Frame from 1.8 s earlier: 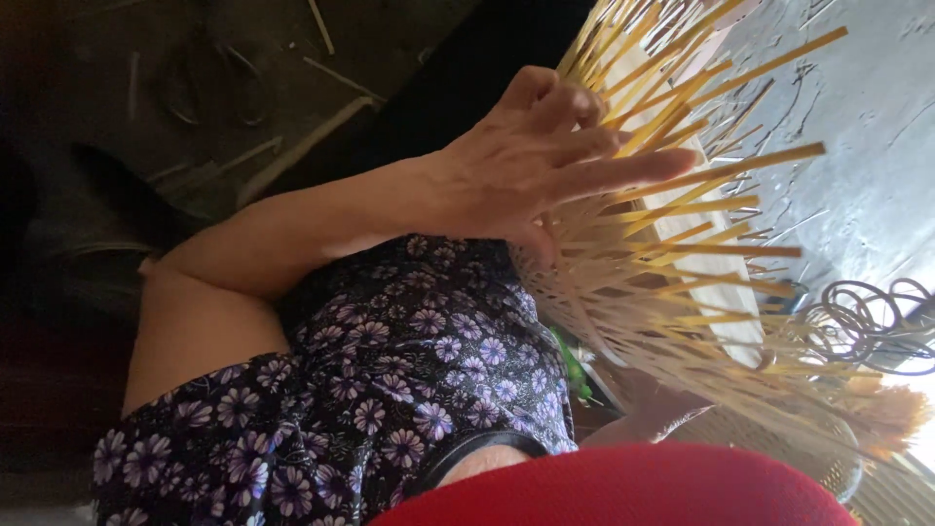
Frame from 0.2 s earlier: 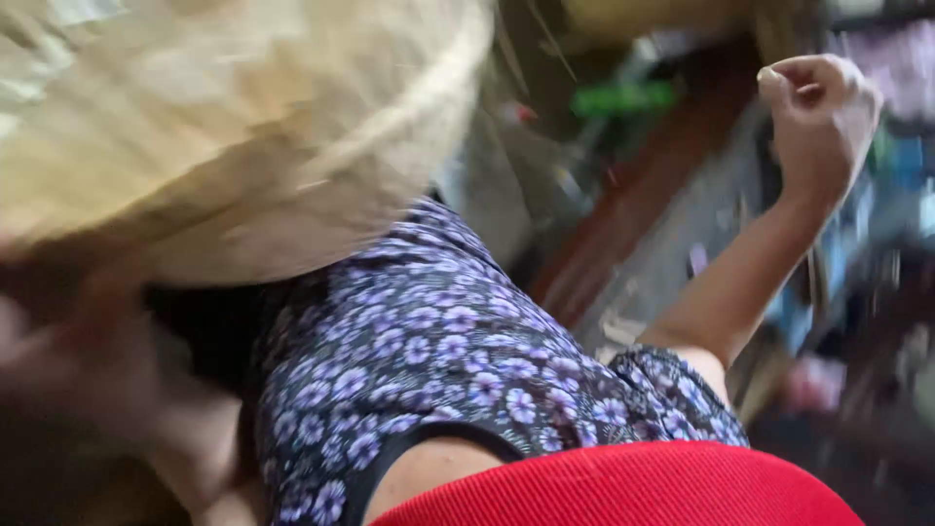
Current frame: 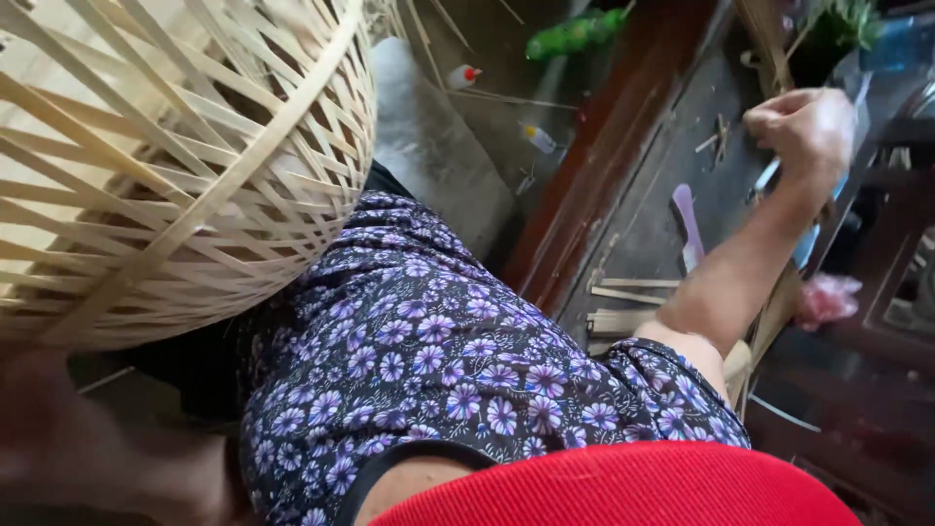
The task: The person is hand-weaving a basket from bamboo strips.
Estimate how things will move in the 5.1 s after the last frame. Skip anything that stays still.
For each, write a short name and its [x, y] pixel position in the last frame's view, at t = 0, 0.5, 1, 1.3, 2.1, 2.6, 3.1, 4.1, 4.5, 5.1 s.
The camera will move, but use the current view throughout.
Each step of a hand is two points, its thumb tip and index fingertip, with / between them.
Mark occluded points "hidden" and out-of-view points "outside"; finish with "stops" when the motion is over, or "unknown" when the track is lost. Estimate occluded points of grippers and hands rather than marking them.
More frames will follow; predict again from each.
woven bamboo basket: [165, 142] [232, 125] [222, 143] [218, 104] [64, 207] [47, 215] [49, 222] outside outside outside
short bamboo pin: [720, 136] [720, 136] hidden hidden [81, 327] [50, 371] [26, 384] outside outside outside
right hand: [756, 118]/[762, 110] [740, 149]/[745, 151] [753, 133]/[764, 131] [868, 108]/[868, 102] [242, 234]/[263, 272] [243, 237]/[255, 274] [216, 248]/[248, 290] [191, 246]/[267, 269] [189, 248]/[261, 279] [170, 260]/[243, 287]

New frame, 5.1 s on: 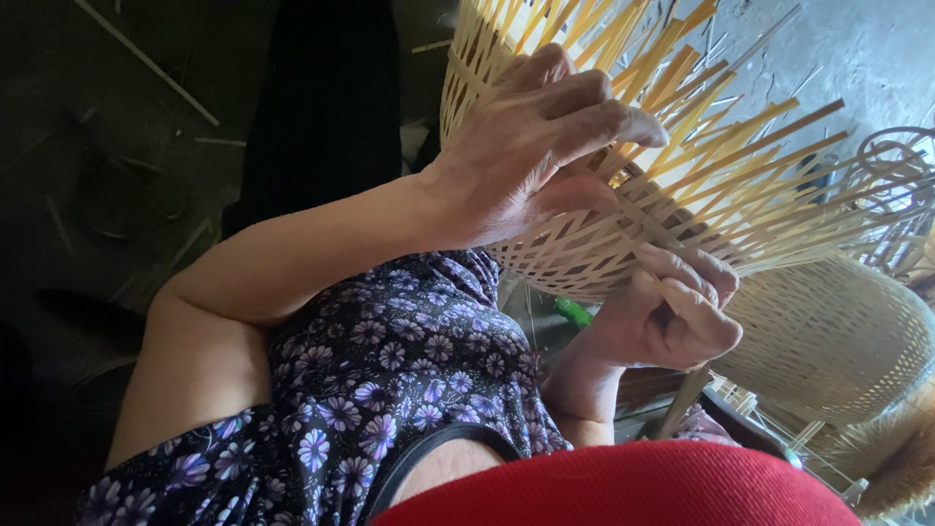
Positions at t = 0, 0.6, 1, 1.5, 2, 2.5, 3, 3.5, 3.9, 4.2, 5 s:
woven bamboo basket: [625, 164] [634, 169] [678, 187] [647, 206] [571, 178] [567, 167] [523, 148] [577, 136] [578, 137] [575, 132] [647, 179]
short bamboo pin: [628, 243] [609, 228] [595, 218] [535, 215] [417, 167] [409, 146] [318, 114] [379, 60] [369, 45] [357, 34] [378, 80]
left hand: [608, 211]/[646, 139] [589, 208]/[617, 140] [590, 201]/[620, 133] [561, 177]/[577, 118] [441, 141]/[452, 64] [442, 111]/[438, 27] [327, 101]/[365, 84] [420, 120]/[423, 74] [324, 46]/[324, 43] [547, 178]/[535, 164] [561, 182]/[556, 152]
right hand: [661, 254]/[677, 294] [590, 243]/[595, 239] [583, 258]/[613, 233] [684, 322]/[716, 303] [658, 259]/[662, 190] [651, 250]/[680, 138] [665, 264]/[708, 150] [696, 240]/[725, 146] [680, 253]/[750, 175] [666, 246]/[764, 196] [706, 263]/[784, 226]

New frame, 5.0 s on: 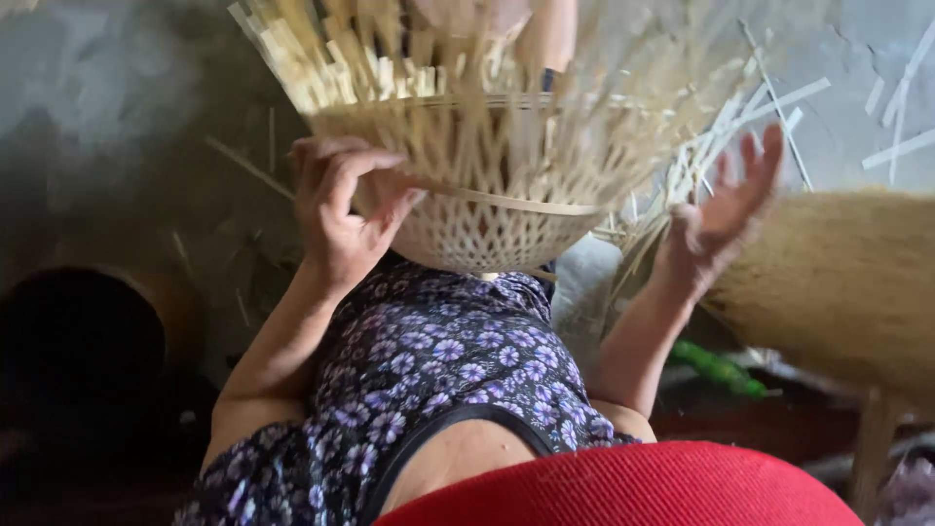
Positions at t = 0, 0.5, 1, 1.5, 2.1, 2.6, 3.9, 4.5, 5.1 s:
woven bamboo basket: [497, 153] [425, 169] [404, 184] [413, 186] [425, 184] [435, 170] [454, 167] stops
short bamboo pin: [274, 160] [237, 180] [233, 187] [242, 182] [245, 181] [246, 175] [265, 171] stops
left hand: [421, 183]/[384, 159] [398, 199]/[367, 188] [371, 141]/[358, 129] [416, 133]/[408, 97] [446, 148]/[424, 104] [453, 144]/[437, 118] [495, 171]/[463, 84] [486, 149]/[471, 111] [502, 159]/[499, 143]
right hand: [655, 216]/[755, 148] [473, 179]/[476, 151] [414, 179]/[430, 136] [424, 172]/[438, 153] [456, 161]/[455, 141] [541, 190]/[540, 182] [508, 213]/[540, 177] [503, 222]/[532, 179] [522, 210]/[551, 173]

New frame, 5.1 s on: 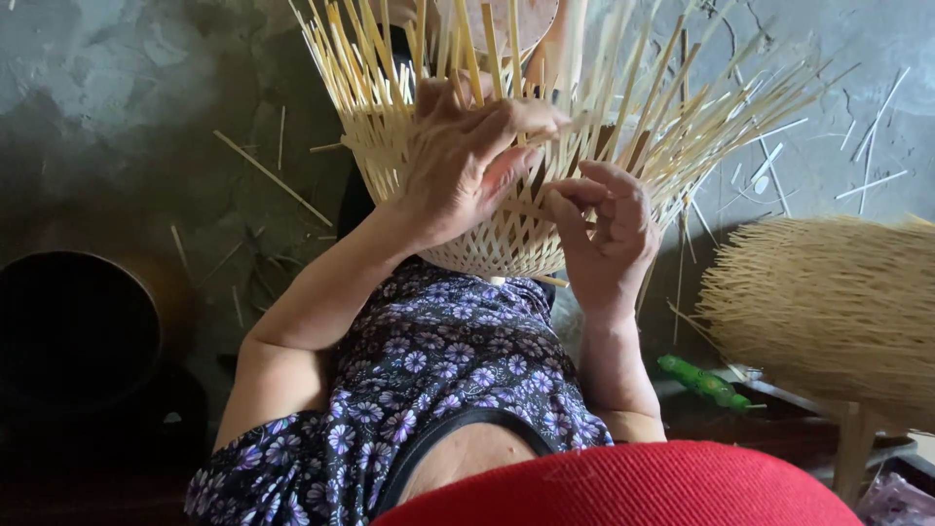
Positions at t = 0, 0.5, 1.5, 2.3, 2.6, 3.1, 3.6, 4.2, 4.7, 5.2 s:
woven bamboo basket: [504, 153] [521, 150] [530, 156] [525, 148] [519, 150] [523, 147] [518, 145] [524, 145] [510, 134] [470, 137]
left hand: [544, 151]/[547, 133] [523, 108]/[540, 97] [550, 140]/[548, 126] [539, 147]/[520, 37] [540, 151]/[536, 120] [541, 129]/[546, 105] [531, 133]/[532, 77] [544, 132]/[555, 97] [466, 101]/[462, 72] [367, 131]/[337, 80]
right hand: [558, 201]/[589, 166] [553, 212]/[581, 179] [537, 219]/[559, 184] [537, 210]/[574, 187] [531, 213]/[566, 189] [529, 212]/[563, 187] [527, 209]/[568, 186] [535, 212]/[576, 191] [587, 227]/[669, 156] [571, 217]/[613, 88]

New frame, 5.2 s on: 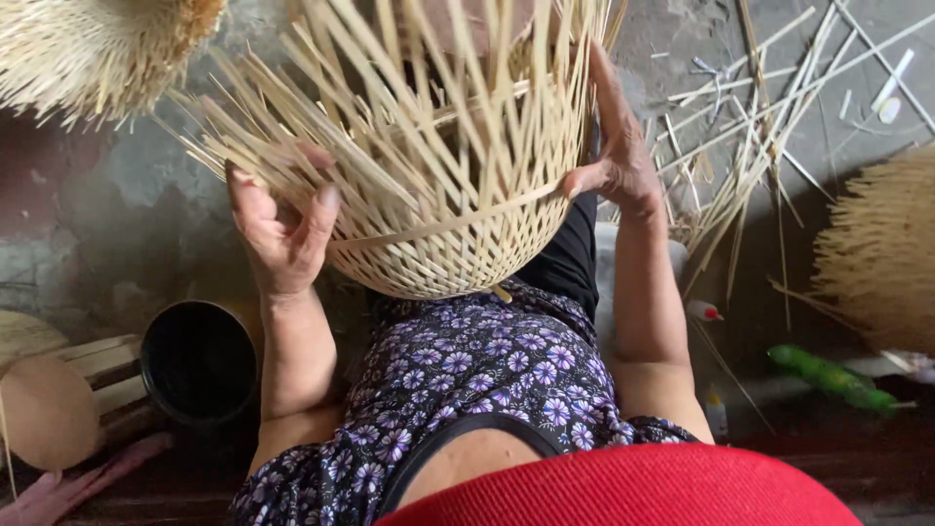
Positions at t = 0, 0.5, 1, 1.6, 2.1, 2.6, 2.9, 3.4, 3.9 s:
woven bamboo basket: [431, 161] [358, 172] [337, 185] [329, 177] [300, 186] [311, 193] [308, 191] [318, 184] [309, 191]
left hand: [328, 189]/[288, 156] [160, 214]/[61, 228] [336, 226]/[206, 145] [274, 265]/[134, 189] [219, 294]/[96, 215] [231, 285]/[122, 217] [224, 272]/[127, 223] [238, 252]/[70, 236] [316, 211]/[173, 135]
right hand: [571, 208]/[597, 50] [456, 196]/[470, 62] [427, 197]/[430, 60] [488, 175]/[497, 10] [464, 193]/[454, 25] [460, 159]/[478, 33] [452, 144]/[469, 28] [443, 146]/[459, 40] [439, 156]/[454, 40]

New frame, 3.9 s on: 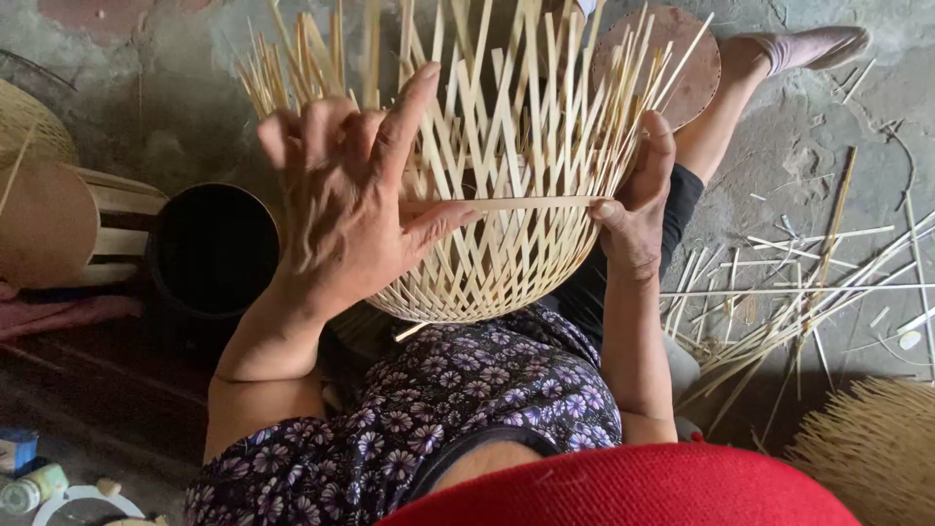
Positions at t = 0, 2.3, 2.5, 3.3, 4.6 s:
woven bamboo basket: [467, 183] hidden [458, 217] [388, 173] [351, 176]
short bamboo pin: hidden outside outside [511, 218] [510, 190]
right hand: [595, 207]/[650, 109] outside outside [531, 220]/[536, 212] [497, 195]/[509, 182]

